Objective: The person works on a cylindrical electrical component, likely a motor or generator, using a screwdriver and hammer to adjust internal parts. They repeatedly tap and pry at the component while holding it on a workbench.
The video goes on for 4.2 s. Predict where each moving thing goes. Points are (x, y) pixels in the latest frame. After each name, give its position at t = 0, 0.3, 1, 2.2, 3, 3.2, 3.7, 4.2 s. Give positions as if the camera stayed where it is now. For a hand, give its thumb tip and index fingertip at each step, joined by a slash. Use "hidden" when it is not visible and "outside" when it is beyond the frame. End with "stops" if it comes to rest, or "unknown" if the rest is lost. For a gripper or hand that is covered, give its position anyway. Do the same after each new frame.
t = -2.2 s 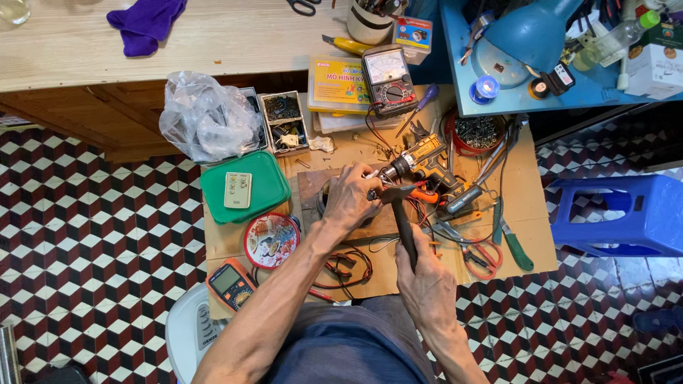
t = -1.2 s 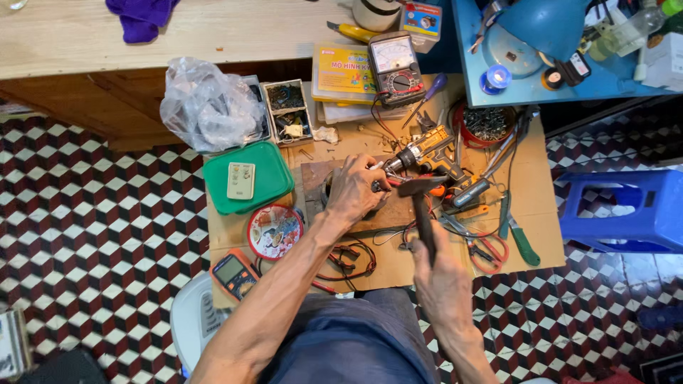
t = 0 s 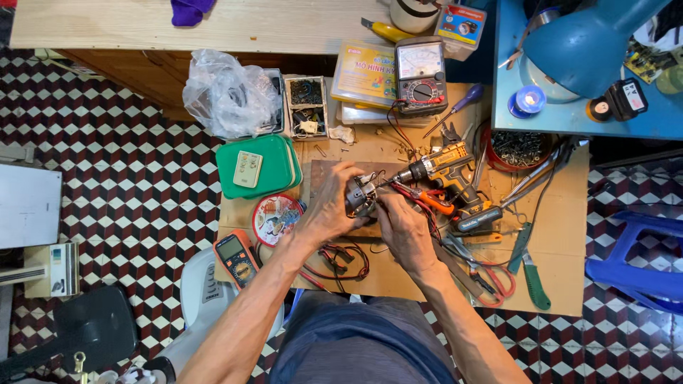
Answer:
cylindrical metal electric motor: (359, 196) (355, 198) (350, 194) (325, 190) (344, 190) (340, 189) (342, 195) (341, 195)
orange-handled screwdriver: (431, 201) (431, 201) (431, 201) (431, 201) (431, 201) (431, 201) (418, 196) (427, 203)
left hand: (368, 219)/(361, 169) (365, 234)/(350, 168) (362, 221)/(345, 173) (344, 207)/(310, 174) (362, 210)/(328, 174) (357, 211)/(325, 168) (355, 218)/(333, 174) (359, 219)/(329, 174)
right hand: (379, 209)/(380, 200) (380, 209)/(381, 203) (424, 204)/(428, 202) (417, 238)/(428, 219) (409, 248)/(420, 233) (426, 241)/(431, 230) (438, 206)/(436, 198) (442, 203)/(449, 197)

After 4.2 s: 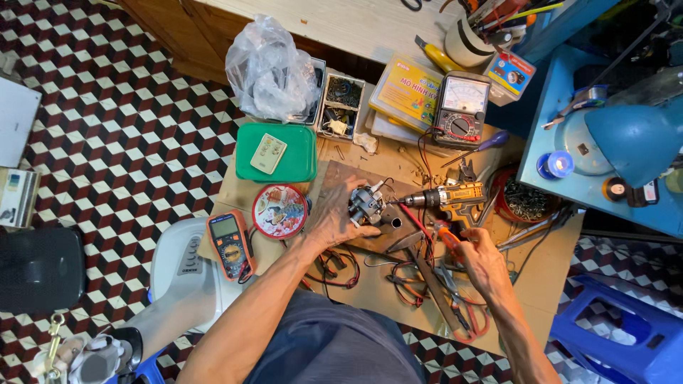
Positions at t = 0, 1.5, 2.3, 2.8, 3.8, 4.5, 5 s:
orange-handled screwdriver: (449, 239) (421, 213) (401, 209) (404, 204) (418, 215) (418, 216) (407, 211)
right hand: (458, 241)/(464, 235) (412, 216)/(423, 207) (403, 217)/(403, 199) (400, 210)/(403, 200) (425, 215)/(425, 208) (426, 215)/(426, 209) (410, 208)/(417, 208)

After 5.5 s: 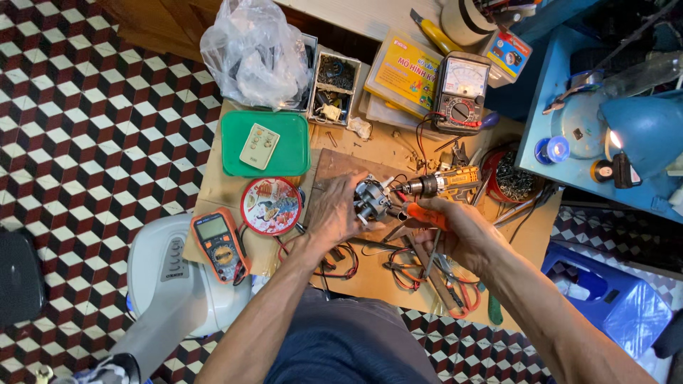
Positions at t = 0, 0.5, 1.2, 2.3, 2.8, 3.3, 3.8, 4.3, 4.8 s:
orange-handled screwdriver: (423, 214) (422, 216) (419, 221) (406, 202) (404, 207) (405, 205) stops
left hand: (382, 231)/(362, 170) (392, 220)/(375, 165) (391, 217)/(384, 176) (378, 207)/(368, 163) (382, 214)/(373, 176) (380, 215)/(371, 177) (382, 215)/(371, 177) (384, 215)/(370, 181) (388, 216)/(372, 179)
right hand: (423, 199)/(409, 207) (422, 208)/(417, 225) (423, 214)/(410, 220) (413, 199)/(399, 209) (407, 198)/(399, 209) (406, 196)/(399, 214) (405, 200)/(403, 217) (406, 192)/(400, 208) (408, 197)/(408, 207)

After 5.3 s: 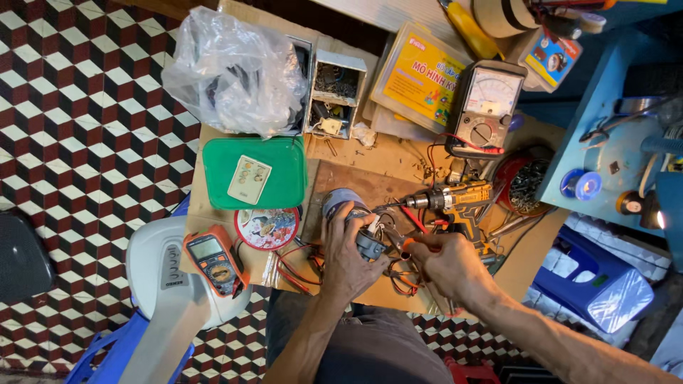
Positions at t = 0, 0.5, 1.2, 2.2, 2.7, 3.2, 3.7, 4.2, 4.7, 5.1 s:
orange-handled screwdriver: (411, 246) (410, 257) (411, 251) (407, 259) (420, 259) (415, 261) (421, 262) (419, 270) (411, 255) (419, 260)
right hand: (410, 244)/(412, 253) (410, 253)/(415, 251) (410, 251)/(402, 252) (405, 270)/(399, 263) (413, 248)/(406, 253) (414, 264)/(406, 256) (413, 253)/(405, 253) (416, 257)/(403, 253) (408, 263)/(405, 249) (406, 252)/(403, 256)

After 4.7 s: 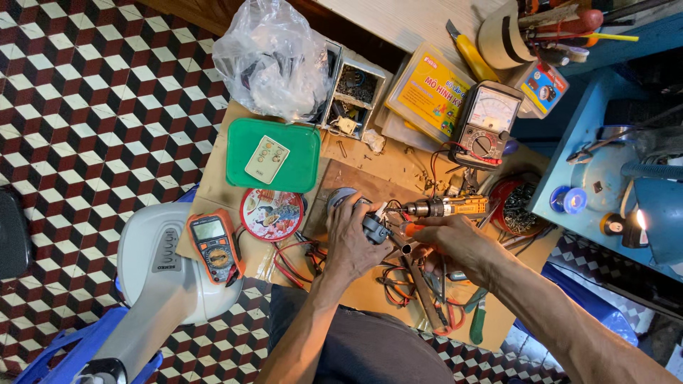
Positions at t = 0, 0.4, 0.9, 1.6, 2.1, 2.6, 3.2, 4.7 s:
left hand: (388, 240)/(378, 203) (396, 241)/(376, 205) (398, 245)/(378, 203) (397, 245)/(381, 203) (399, 244)/(383, 204) (404, 240)/(383, 201) (406, 240)/(386, 203) (393, 234)/(375, 196)
right hand: (415, 235)/(409, 228) (413, 225)/(408, 233) (414, 223)/(410, 233) (416, 222)/(410, 233) (417, 221)/(409, 225) (414, 222)/(410, 228) (423, 233)/(426, 227) (424, 244)/(424, 229)

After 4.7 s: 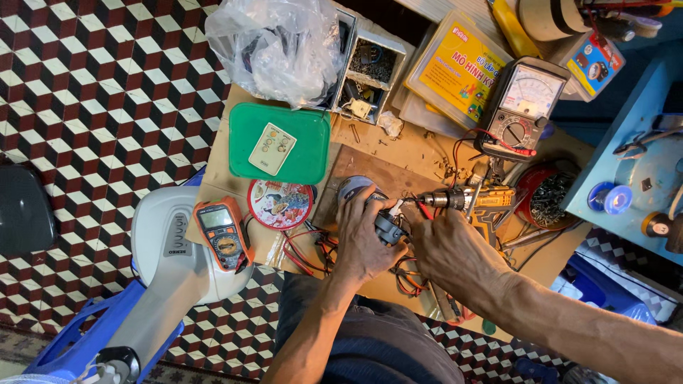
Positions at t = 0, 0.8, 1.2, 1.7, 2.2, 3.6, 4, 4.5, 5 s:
cylindrical metal electric motor: (387, 225) (381, 223) (382, 225) (373, 212) (368, 211) (368, 206) (366, 209) (367, 208) (361, 311)
orange-handled screwdriver: hidden hidden (422, 248) (428, 224) (411, 224) (418, 246) (441, 258) (438, 245) (471, 295)
left hand: (408, 242)/(389, 200) (405, 240)/(385, 196) (398, 243)/(384, 201) (385, 232)/(372, 194) (382, 229)/(368, 193) (380, 229)/(367, 188) (380, 231)/(360, 175) (378, 232)/(355, 182) (333, 323)/(391, 303)
right hand: (441, 256)/(443, 240) (431, 254)/(434, 239) (411, 224)/(420, 196) (401, 238)/(425, 222) (399, 219)/(435, 186) (406, 245)/(431, 251) (440, 265)/(454, 272) (448, 259)/(444, 256) (437, 284)/(414, 248)

